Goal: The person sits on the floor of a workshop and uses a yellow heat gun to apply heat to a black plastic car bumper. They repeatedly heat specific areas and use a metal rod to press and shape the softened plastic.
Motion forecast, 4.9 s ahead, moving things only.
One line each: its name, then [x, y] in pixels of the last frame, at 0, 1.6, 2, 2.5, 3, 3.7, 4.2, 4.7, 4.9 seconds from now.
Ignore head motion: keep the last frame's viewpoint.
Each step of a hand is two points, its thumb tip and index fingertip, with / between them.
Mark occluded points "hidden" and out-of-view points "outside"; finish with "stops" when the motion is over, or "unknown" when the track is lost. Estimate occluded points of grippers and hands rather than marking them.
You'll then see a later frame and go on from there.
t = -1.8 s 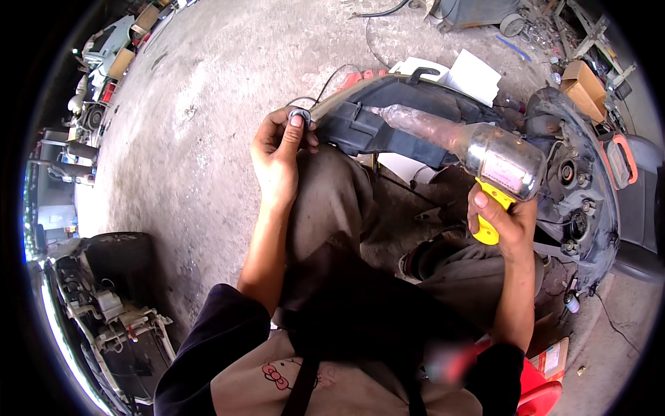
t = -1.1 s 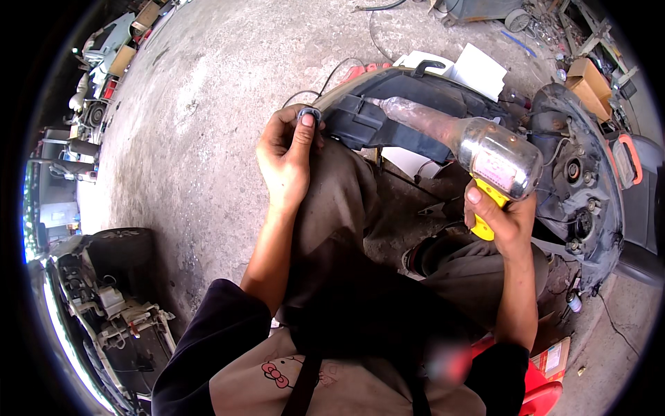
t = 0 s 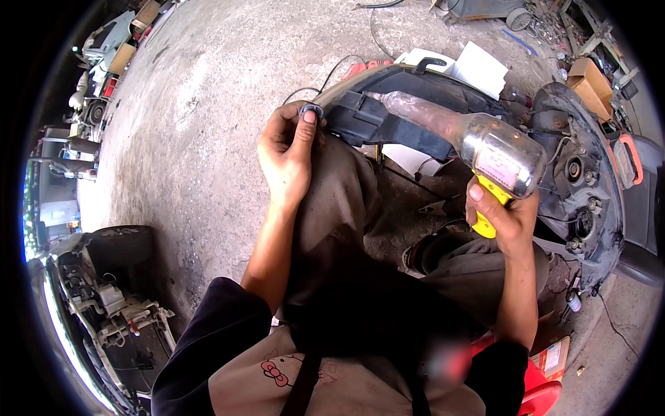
heat gun with yellow handle: [486, 149] [502, 142] [510, 145] [531, 141] [529, 142] [504, 151] [483, 153] stops
small black plastic tab: [312, 111] [343, 79] [347, 83] [353, 86] [356, 90] [333, 74] stops
black plastic headlight housing: [407, 109] [411, 113] [416, 115] stops
left hand: [312, 113]/[313, 109] [341, 83]/[339, 83] [349, 81]/[351, 85] [353, 87]/[352, 86] [355, 90]/[352, 86] [335, 72]/[339, 74] stops
right hand: [475, 185]/[472, 173] [487, 181]/[485, 165] [496, 178]/[493, 167] [514, 169]/[508, 145] [509, 170]/[505, 148] [491, 185]/[487, 176] [473, 190]/[469, 177] stops

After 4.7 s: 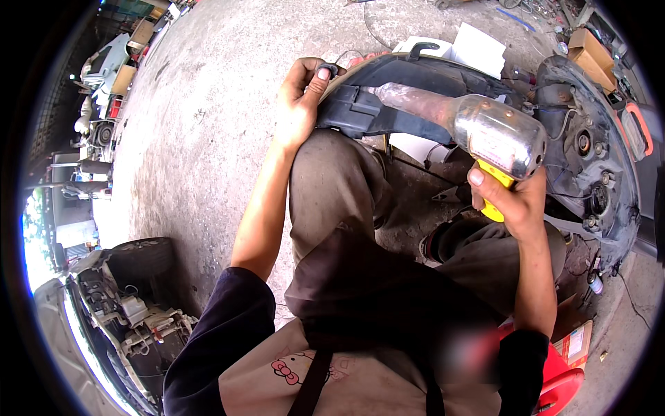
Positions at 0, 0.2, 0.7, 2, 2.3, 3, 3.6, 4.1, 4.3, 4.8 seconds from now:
heat gun with yellow handle: [483, 130] [482, 130] [477, 131] [480, 130] [481, 130] [503, 120] [503, 120] [502, 123] stops
small black plastic tab: [328, 70] [328, 70] [331, 71] [348, 84] [348, 84] [349, 87] [325, 71] [329, 80] [336, 84] [347, 91]
left hand: [326, 68]/[331, 69] [326, 69]/[330, 68] [329, 71]/[332, 71] [348, 87]/[346, 81] [347, 87]/[346, 80] [349, 89]/[348, 83] [323, 75]/[322, 74] [326, 83]/[331, 75] [329, 84]/[336, 84] [345, 93]/[336, 96]
right hand: [476, 170]/[471, 155] [474, 170]/[470, 157] [471, 171]/[468, 161] [473, 170]/[473, 171] [475, 169]/[474, 169] [491, 159]/[487, 156] [493, 159]/[489, 156] [492, 161]/[488, 157] [494, 162]/[489, 159] [492, 165]/[490, 174]

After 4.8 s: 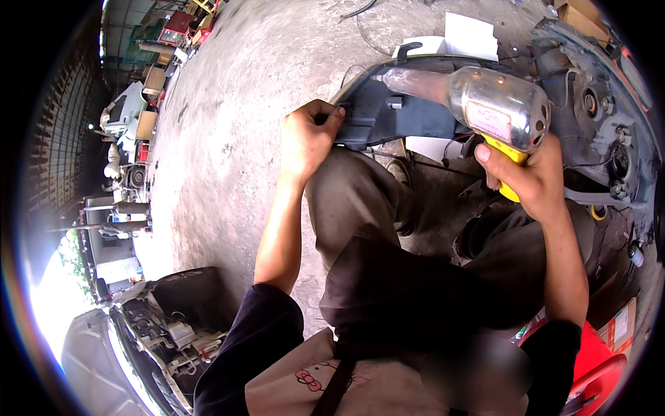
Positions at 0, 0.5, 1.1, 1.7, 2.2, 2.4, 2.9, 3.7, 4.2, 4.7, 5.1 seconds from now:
heat gun with yellow handle: [482, 105] [480, 106] [476, 108] [475, 110] [471, 112] [470, 111] [481, 105] [479, 123] [478, 124] [464, 127] [465, 128]
black plastic headlight housing: [407, 104] [418, 110] [415, 113] [412, 115] [408, 117] [408, 118] [415, 112] [413, 118] [414, 120] [415, 99] [415, 99]
left hand: [342, 111]/[336, 115] [342, 108]/[334, 109] [342, 107]/[333, 110] [342, 106]/[333, 109] [343, 107]/[342, 100] [343, 108]/[344, 99] [344, 107]/[344, 98] [344, 107]/[339, 98] [340, 108]/[340, 96] [338, 108]/[335, 100] [338, 110]/[322, 83]
right hand: [482, 148]/[486, 158] [482, 152]/[484, 154] [478, 154]/[482, 155] [477, 158]/[481, 155] [475, 162]/[477, 146] [474, 161]/[477, 148] [481, 151]/[484, 150] [480, 167]/[486, 173] [477, 170]/[481, 175] [463, 174]/[462, 163] [464, 174]/[466, 164]

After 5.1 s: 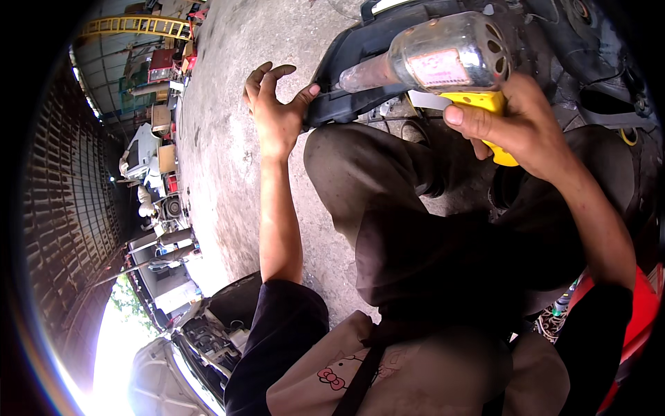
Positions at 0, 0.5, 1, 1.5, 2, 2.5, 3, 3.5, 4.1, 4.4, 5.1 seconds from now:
heat gun with yellow handle: [436, 62] [431, 65] [429, 66] [430, 63] [431, 63] [422, 117] [411, 166] [413, 171] stops
right hand: [448, 115]/[455, 104] [444, 119]/[450, 112] [442, 120]/[449, 113] [441, 117]/[450, 113] [442, 119]/[453, 109] [452, 157]/[444, 131] [451, 177]/[426, 133] [468, 186]/[428, 139] [469, 181]/[428, 139] [469, 178]/[429, 138] [464, 176]/[427, 140]

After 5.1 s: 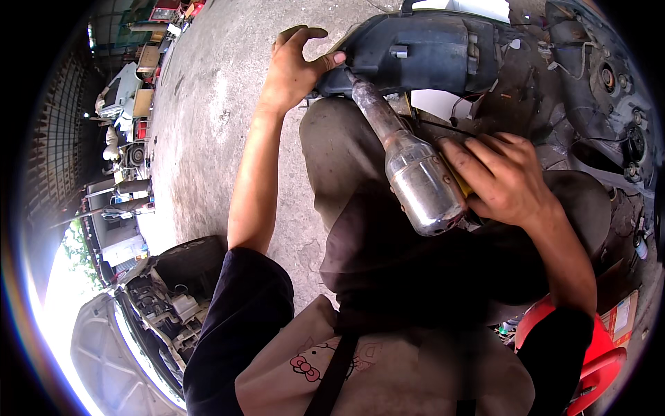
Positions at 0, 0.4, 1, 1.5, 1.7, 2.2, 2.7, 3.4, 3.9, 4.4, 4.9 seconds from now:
heat gun with yellow handle: [416, 165] [418, 163] [420, 159] [420, 159] [422, 158] [420, 157] [425, 158] [426, 158] [425, 154] [432, 156] [431, 153]
right hand: [463, 183]/[444, 139] [466, 175]/[446, 135] [467, 170]/[445, 130] [468, 167]/[445, 130] [470, 168]/[447, 130] [467, 168]/[445, 129] [471, 171]/[450, 129] [470, 170]/[451, 129] [468, 167]/[449, 125] [478, 173]/[455, 127] [477, 170]/[451, 121]

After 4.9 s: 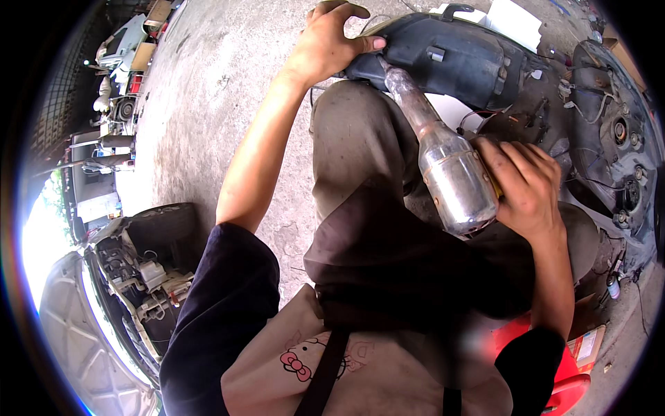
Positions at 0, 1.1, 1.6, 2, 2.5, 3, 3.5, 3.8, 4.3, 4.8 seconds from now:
heat gun with yellow handle: [449, 161] [464, 158] [464, 158] [467, 162] [477, 162] [572, 95] [545, 63] [533, 75] stops
black plastic headlight housing: [449, 59] [442, 58] [442, 58] [444, 57] [443, 59] [441, 56] [440, 47] [438, 37] [428, 33] [427, 33]
left hand: [379, 44]/[359, 14] [379, 43]/[362, 14] [380, 43]/[363, 13] [381, 43]/[364, 13] [378, 41]/[361, 12] [376, 48]/[368, 27] [378, 68]/[366, 56] [372, 72]/[367, 61] [375, 73]/[372, 57] [380, 73]/[374, 54]
right hand: [487, 186]/[479, 136] [489, 176]/[491, 134] [488, 176]/[492, 134] [491, 176]/[494, 137] [501, 176]/[502, 137] [556, 131]/[567, 111] [566, 87]/[543, 88] [560, 91]/[542, 101] stops

